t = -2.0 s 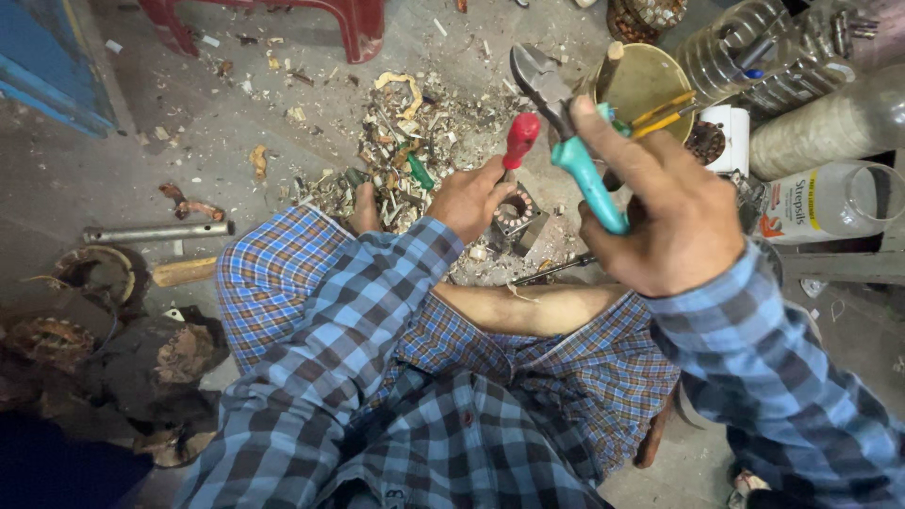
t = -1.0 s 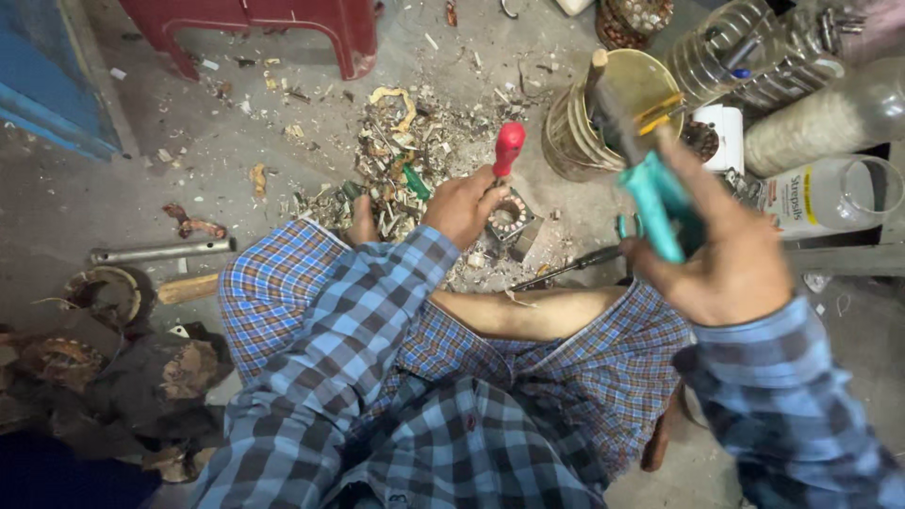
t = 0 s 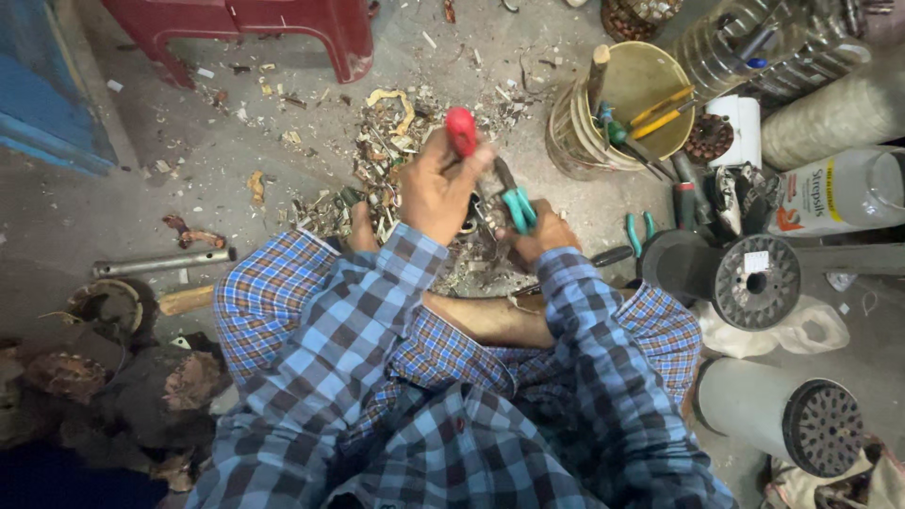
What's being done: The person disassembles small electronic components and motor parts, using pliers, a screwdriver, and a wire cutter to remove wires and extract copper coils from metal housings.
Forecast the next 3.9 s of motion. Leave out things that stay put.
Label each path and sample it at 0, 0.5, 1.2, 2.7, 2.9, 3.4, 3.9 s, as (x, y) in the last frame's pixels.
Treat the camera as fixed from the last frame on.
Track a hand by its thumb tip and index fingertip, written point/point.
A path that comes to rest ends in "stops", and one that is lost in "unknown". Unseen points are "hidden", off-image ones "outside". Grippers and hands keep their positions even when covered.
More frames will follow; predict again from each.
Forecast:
teal-handled cutting pliers: (515, 199) (527, 190) (512, 187) (488, 269) (490, 274) (484, 279) (461, 279)
red-handled screwdriver: (462, 141) (410, 135) (467, 182) stops
motor stator with copper windings: (506, 226) (499, 212) (488, 200) (422, 195) (424, 196) (423, 206) (396, 198)
left hand: (497, 159)/(486, 140) (460, 139)/(452, 125) (506, 217)/(477, 171) (392, 166)/(409, 151) (401, 170)/(421, 161) (398, 174)/(421, 170) (360, 165)/(391, 157)
right hand: (499, 238)/(529, 213) (512, 226)/(529, 201) (495, 227)/(520, 185) (496, 312)/(493, 271) (501, 318)/(498, 275) (482, 328)/(498, 313) (453, 323)/(466, 316)

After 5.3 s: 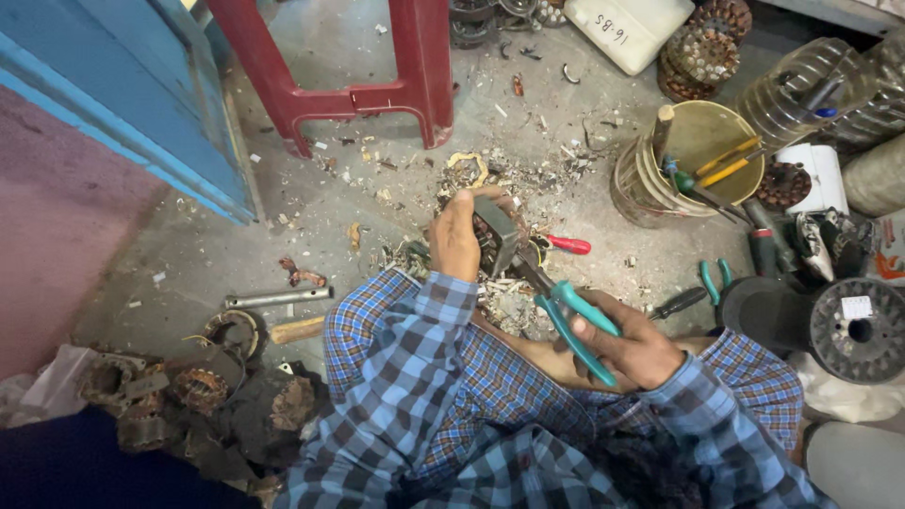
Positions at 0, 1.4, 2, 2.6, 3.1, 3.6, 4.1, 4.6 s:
teal-handled cutting pliers: (559, 301) (547, 320) (549, 315) (548, 321) (508, 319) (520, 294) (538, 300) (532, 320)
motor stator with copper windings: (493, 235) (475, 235) (485, 246) (497, 252) (477, 245) (456, 226) (462, 236) (470, 254)
left hand: (459, 192)/(497, 195) (444, 204)/(460, 209) (455, 212)/(473, 216) (468, 218)/(486, 222) (441, 214)/(465, 217) (407, 203)/(444, 192) (429, 210)/(447, 197) (439, 220)/(463, 208)
right hand: (578, 326)/(565, 324) (554, 353)/(565, 337) (555, 348)/(557, 327) (545, 351)/(566, 324) (494, 355)/(506, 323) (516, 342)/(542, 308) (546, 344)/(544, 303) (533, 346)/(538, 326)

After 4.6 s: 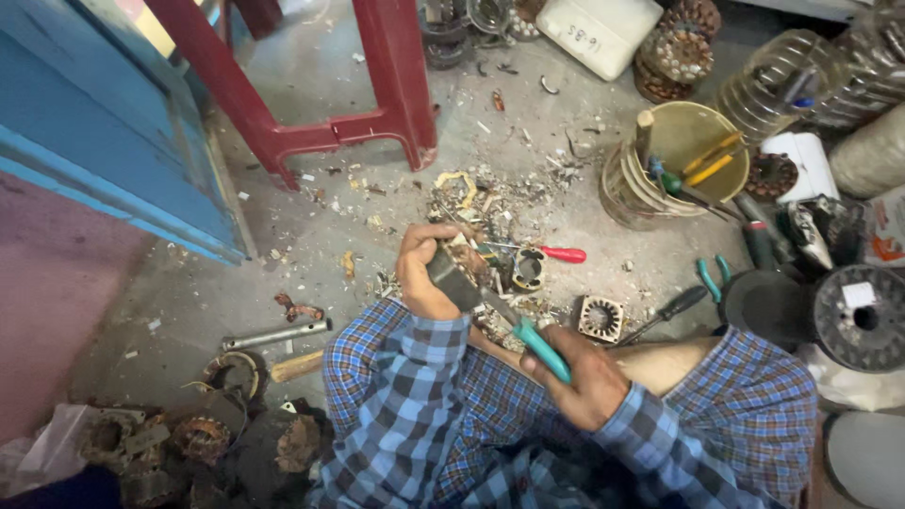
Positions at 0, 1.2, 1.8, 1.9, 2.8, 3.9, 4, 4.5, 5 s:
teal-handled cutting pliers: (526, 332) (487, 338) (514, 313) (516, 312) (497, 310) (474, 321) (470, 322) (527, 291) (527, 323)
motor stator with copper windings: (458, 273) (440, 266) (448, 251) (447, 254) (432, 252) (434, 249) (432, 250) (452, 246) (458, 257)
left hand: (424, 242)/(447, 228) (414, 236)/(435, 224) (410, 227)/(432, 211) (409, 226)/(432, 213) (406, 231)/(424, 216) (397, 220)/(420, 202) (394, 222)/(420, 204) (405, 218)/(450, 207) (409, 222)/(458, 213)
right hand: (529, 359)/(533, 338) (472, 371)/(477, 349) (515, 364)/(533, 319) (524, 363)/(527, 320) (492, 347)/(502, 327) (462, 357)/(469, 340) (455, 357)/(464, 341) (530, 328)/(548, 301) (534, 366)/(522, 337)

